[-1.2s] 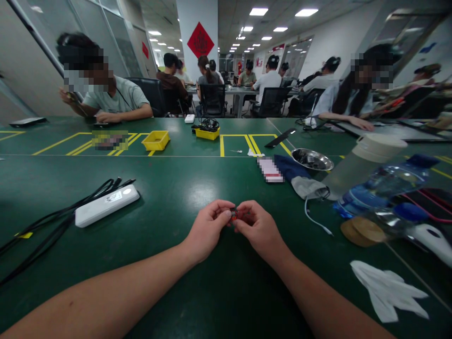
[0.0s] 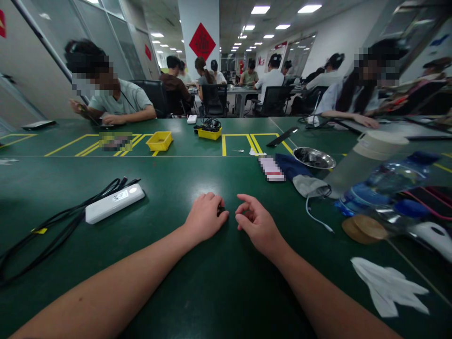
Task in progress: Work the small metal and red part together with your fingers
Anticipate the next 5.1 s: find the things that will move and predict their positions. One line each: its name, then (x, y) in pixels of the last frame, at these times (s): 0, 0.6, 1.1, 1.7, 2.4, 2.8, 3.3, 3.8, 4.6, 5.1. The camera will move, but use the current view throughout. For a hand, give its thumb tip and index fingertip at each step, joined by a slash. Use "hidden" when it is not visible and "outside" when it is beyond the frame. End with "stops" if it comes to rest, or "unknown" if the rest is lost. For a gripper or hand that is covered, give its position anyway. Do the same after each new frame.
small metal and dark red part: (220, 209) hidden hidden hidden hidden hidden (234, 206) (233, 206) hidden hidden
small orange-red cap: hidden hidden hidden hidden hidden (171, 204) hidden hidden (238, 218) (236, 224)
left hand: (228, 212)/(224, 210) (171, 205)/(170, 206) (122, 207)/(117, 194) (131, 206)/(126, 195) (166, 198)/(160, 189) (230, 207)/(231, 194) (182, 192)/(181, 189) (231, 214)/(235, 193) (227, 217)/(244, 215) (230, 216)/(238, 215)
right hand: (238, 215)/(238, 197) (236, 218)/(231, 210) (236, 221)/(230, 216) (236, 222)/(229, 221) (238, 218)/(232, 216) (239, 217)/(233, 217) (247, 209)/(241, 207) (240, 214)/(238, 204) (246, 219)/(239, 218) (239, 222)/(235, 223)

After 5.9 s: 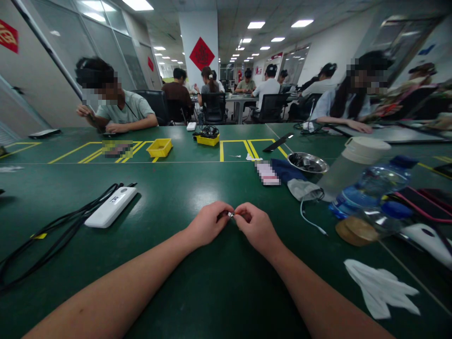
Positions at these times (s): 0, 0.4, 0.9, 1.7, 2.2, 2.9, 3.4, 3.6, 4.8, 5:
left hand: (227, 217)/(234, 214) (227, 218)/(235, 212) (227, 213)/(233, 209) (230, 212)/(232, 206) (231, 212)/(233, 206) (227, 205)/(232, 206) (228, 207)/(232, 206) (230, 210)/(232, 207) (228, 209)/(231, 206) (232, 216)/(233, 208)
right hand: (237, 217)/(235, 217) (234, 219)/(232, 218) (237, 213)/(234, 215) (239, 209)/(234, 206) (237, 211)/(235, 209) (240, 205)/(236, 211) (241, 205)/(236, 210) (240, 211)/(237, 210) (240, 210)/(237, 210) (236, 214)/(235, 212)

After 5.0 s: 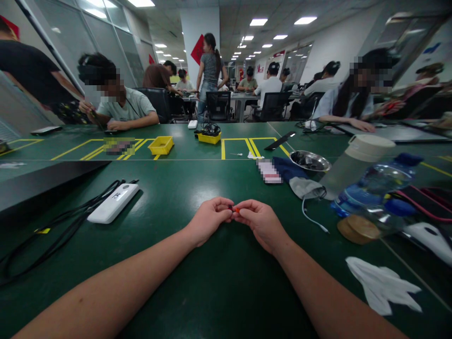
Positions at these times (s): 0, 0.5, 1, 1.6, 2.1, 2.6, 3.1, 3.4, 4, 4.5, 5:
left hand: (234, 213)/(235, 205) (228, 205)/(235, 202) (230, 213)/(236, 202) (229, 210)/(233, 203) (234, 212)/(236, 204) (229, 201)/(235, 203) (228, 202)/(235, 203) (232, 210)/(236, 203) (230, 207)/(234, 203) (232, 211)/(235, 204) (233, 210)/(235, 204)
right hand: (238, 211)/(237, 208) (243, 203)/(238, 206) (239, 211)/(237, 208) (240, 209)/(238, 208) (238, 212)/(237, 209) (247, 197)/(239, 207) (245, 201)/(239, 207) (242, 210)/(238, 208) (241, 206)/(239, 207) (240, 209)/(239, 207) (238, 213)/(238, 207)

